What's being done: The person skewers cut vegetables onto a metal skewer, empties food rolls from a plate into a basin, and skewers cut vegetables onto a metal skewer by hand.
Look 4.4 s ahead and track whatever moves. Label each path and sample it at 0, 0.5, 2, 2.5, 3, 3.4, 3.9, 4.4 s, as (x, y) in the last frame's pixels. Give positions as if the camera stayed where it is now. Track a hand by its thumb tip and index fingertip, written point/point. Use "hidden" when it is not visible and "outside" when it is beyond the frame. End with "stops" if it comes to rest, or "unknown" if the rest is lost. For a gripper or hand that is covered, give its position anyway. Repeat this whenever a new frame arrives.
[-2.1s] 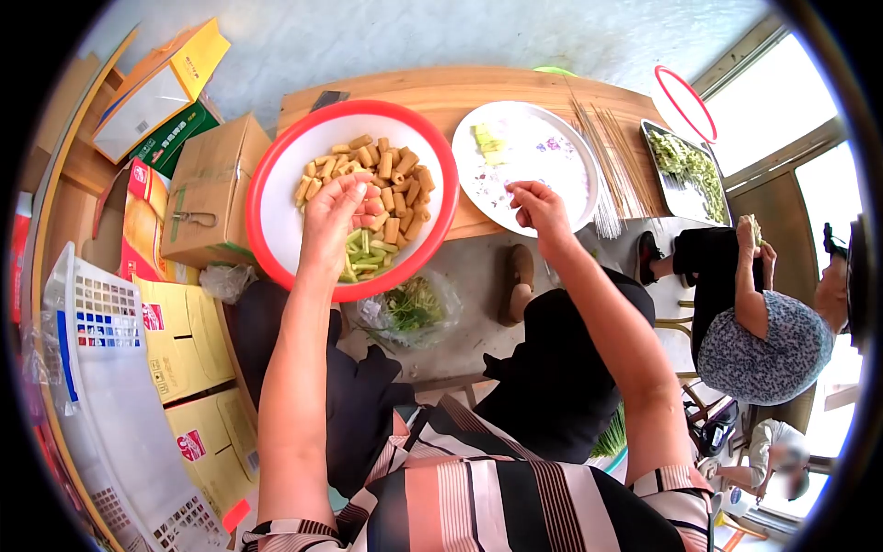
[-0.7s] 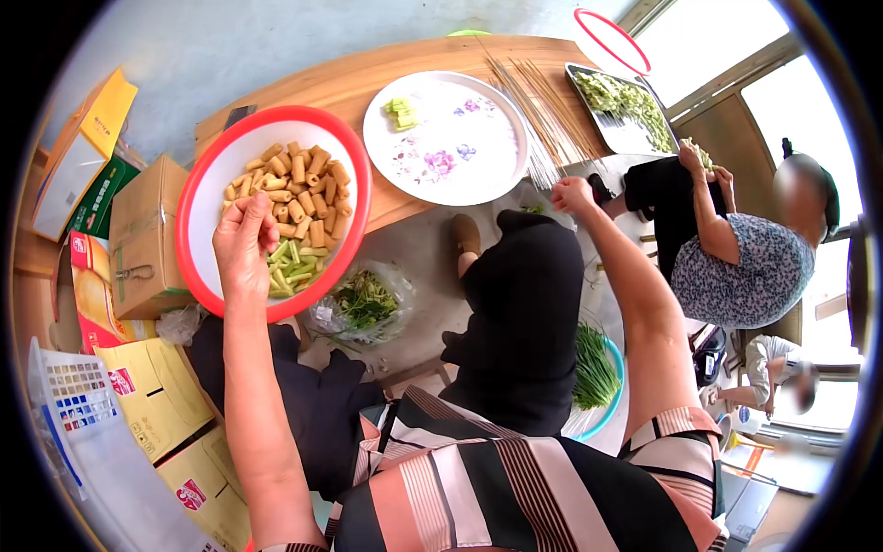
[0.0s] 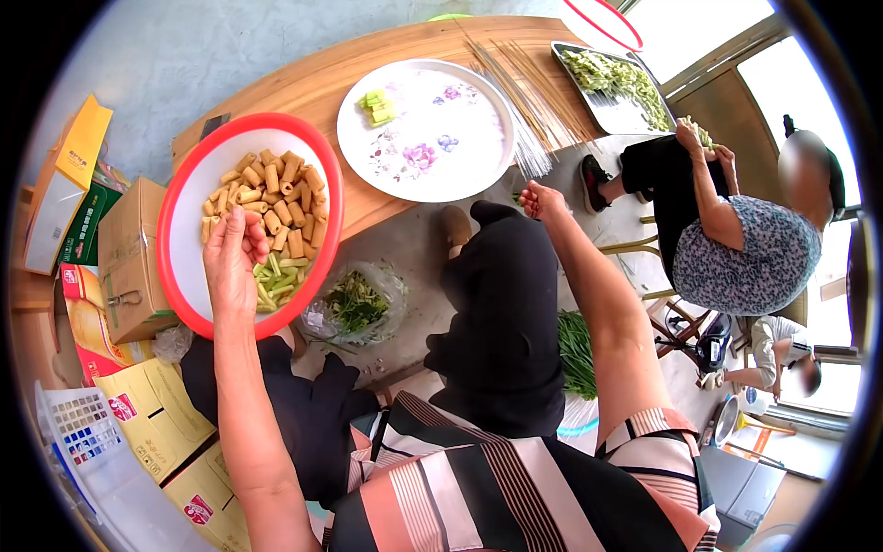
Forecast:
thin metal skewer: hidden hidden (256, 209) (292, 302) (357, 293) (359, 301) (351, 311) (344, 302)
left hand: (234, 208)/(254, 218) (242, 209)/(262, 218) (209, 233)/(239, 202) (290, 272)/(306, 284) (247, 281)/(247, 270) (252, 292)/(252, 279) (239, 242)/(240, 234) (246, 236)/(242, 223)
right hand: (529, 180)/(527, 186) (533, 178)/(531, 182) (373, 247)/(373, 258) (299, 228)/(293, 234) (328, 196)/(315, 207) (323, 214)/(310, 230) (295, 256)/(288, 267) (289, 264)/(281, 275)

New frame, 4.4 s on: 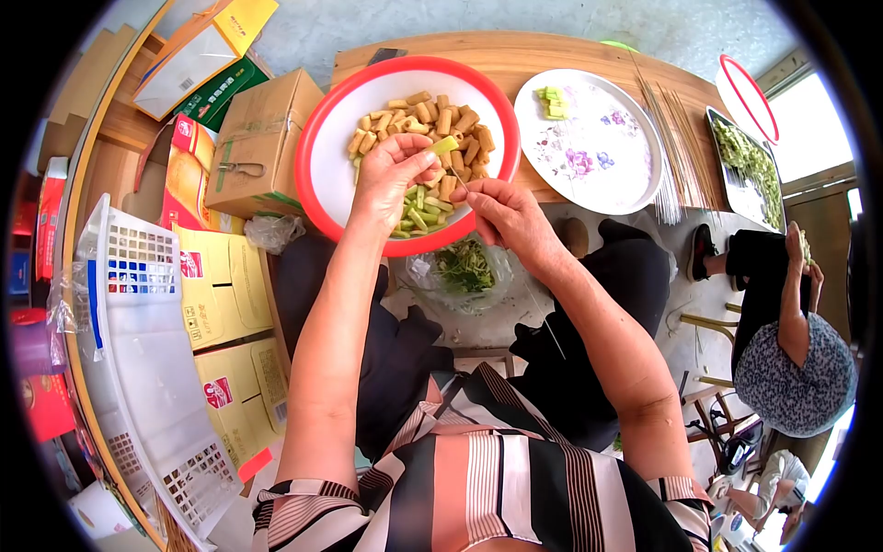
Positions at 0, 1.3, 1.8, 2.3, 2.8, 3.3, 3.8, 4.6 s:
thin metal skewer: (508, 251) (508, 250) (507, 251) (502, 248) (501, 239) (502, 242) (521, 231) (532, 240)
pale green vegetable piece: (441, 146) (448, 148) (449, 148) (455, 150) (463, 157) (454, 152) (482, 164) (492, 172)
left hand: (430, 155)/(427, 143) (436, 153)/(433, 143) (437, 154)/(435, 144) (442, 156)/(438, 149) (448, 163)/(446, 155) (438, 160)/(436, 151) (421, 179)/(426, 174) (408, 190)/(411, 185)
right hand: (472, 195)/(456, 202) (473, 193)/(457, 200) (473, 192)/(455, 197) (473, 191)/(457, 194) (471, 182)/(458, 190) (470, 187)/(461, 195) (489, 178)/(480, 184) (502, 182)/(492, 191)

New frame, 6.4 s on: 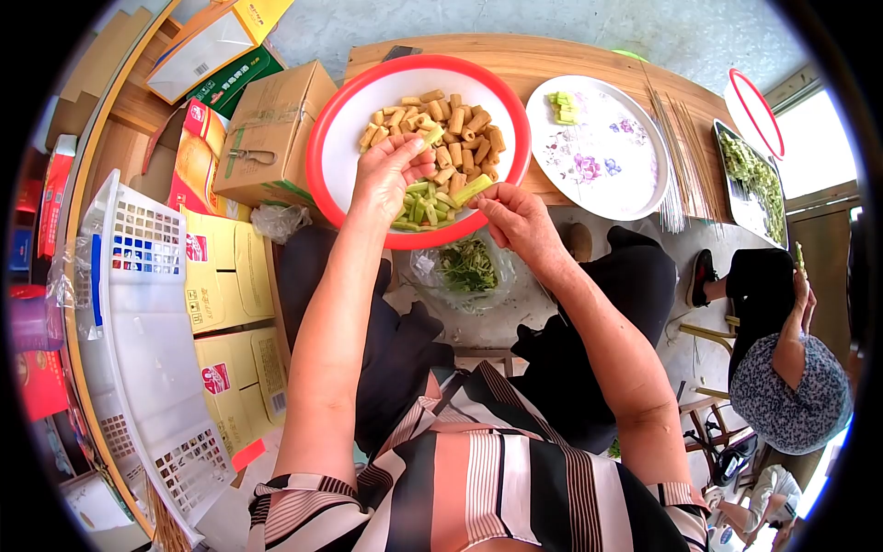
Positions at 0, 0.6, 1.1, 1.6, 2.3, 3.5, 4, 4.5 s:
thin metal skewer: hidden (510, 251) (512, 251) (511, 244) (513, 235) (538, 252) (522, 247) (522, 249)
pale green vegetable piece: hidden (472, 189) (472, 189) (472, 183) (479, 174) (498, 181) (478, 186) (475, 188)
pale green vegetable piece: (430, 137) (430, 137) (437, 140) (449, 149) (472, 160) (491, 168) (470, 175) (467, 177)
pale green vegetable piece: hidden hidden hidden hidden hidden (439, 162) (443, 137) (438, 134)
left hand: (417, 139)/(417, 139) (419, 139)/(419, 138) (424, 143)/(424, 142) (436, 150)/(436, 148) (461, 158)/(462, 157) (429, 154)/(430, 155) (423, 138)/(431, 136) (419, 137)/(423, 137)

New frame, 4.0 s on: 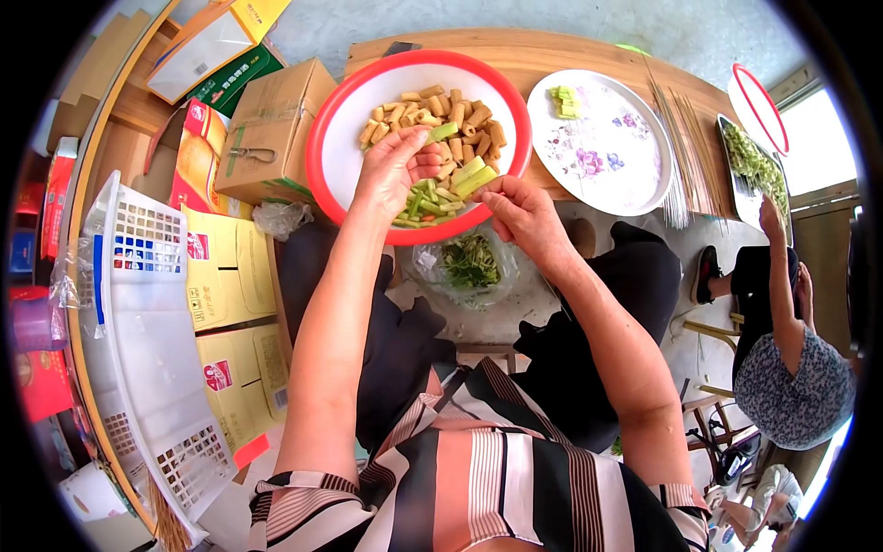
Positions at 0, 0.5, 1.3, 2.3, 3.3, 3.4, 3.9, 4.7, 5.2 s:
thin metal skewer: (521, 243) (522, 245) (520, 245) (521, 230) (545, 247) (537, 248) (527, 250) stops
pale green vegetable piece: (476, 181) (474, 183) (475, 181) (488, 162) (506, 176) (496, 181) (479, 187) stops
pale green vegetable piece: (468, 170) (465, 172) (468, 170) (482, 151) (499, 163) (489, 169) (471, 178) stops
pale green vegetable piece: (441, 132) (436, 129) (444, 132) (476, 140) (493, 151) (482, 159) (464, 168) stops
pale green vegetable piece: hidden hidden hidden hidden (432, 156) (440, 145) stops
left hand: (421, 134)/(430, 132) (417, 132)/(421, 133) (428, 134)/(432, 136) (443, 139)/(448, 132) (430, 165)/(429, 157) (432, 154)/(429, 146) (425, 144)/(426, 138) (424, 142)/(426, 135) (427, 146)/(423, 143)
right hand: (484, 198)/(480, 205) (484, 198)/(479, 206) (484, 196)/(480, 205) (498, 177)/(487, 186) (516, 187)/(504, 197) (505, 194)/(498, 205) (491, 203)/(485, 212) stops

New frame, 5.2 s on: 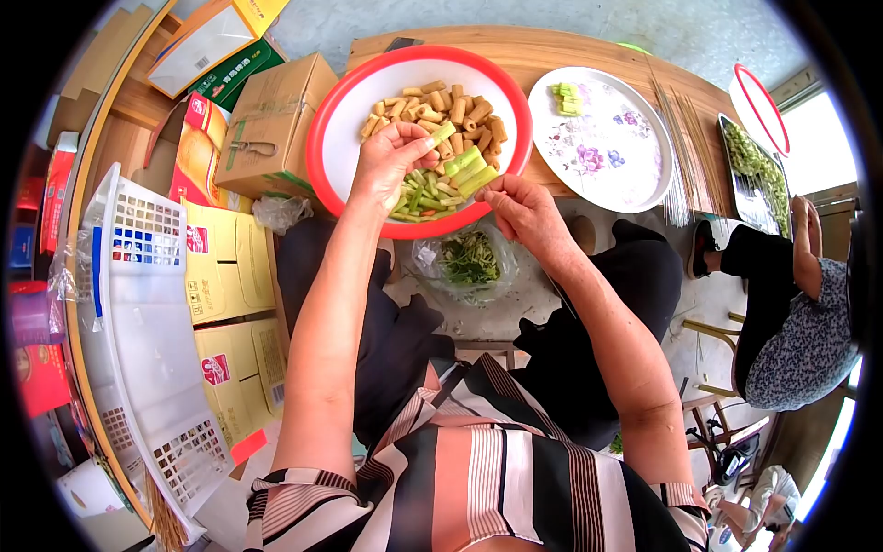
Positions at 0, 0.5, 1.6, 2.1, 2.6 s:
thin metal skewer: (524, 243) (522, 240) (523, 235) (525, 235) (535, 226)
pale green vegetable piece: (477, 181) (476, 179) (475, 174) (474, 167) (489, 154)
pale green vegetable piece: (469, 171) (467, 168) (467, 163) (465, 155) (483, 142)
pale green vegetable piece: (462, 160) (460, 157) (460, 153) (456, 145) (477, 131)
pale green vegetable piece: (440, 134) (431, 126) (452, 142) (448, 135) (468, 121)
left hand: (429, 139)/(424, 136) (423, 133)/(419, 129) (440, 145)/(431, 133) (436, 138)/(430, 128) (423, 159)/(418, 161)
right hand: (488, 196)/(483, 205) (485, 193)/(479, 201) (487, 189)/(477, 196) (491, 187)/(483, 194) (508, 177)/(498, 185)

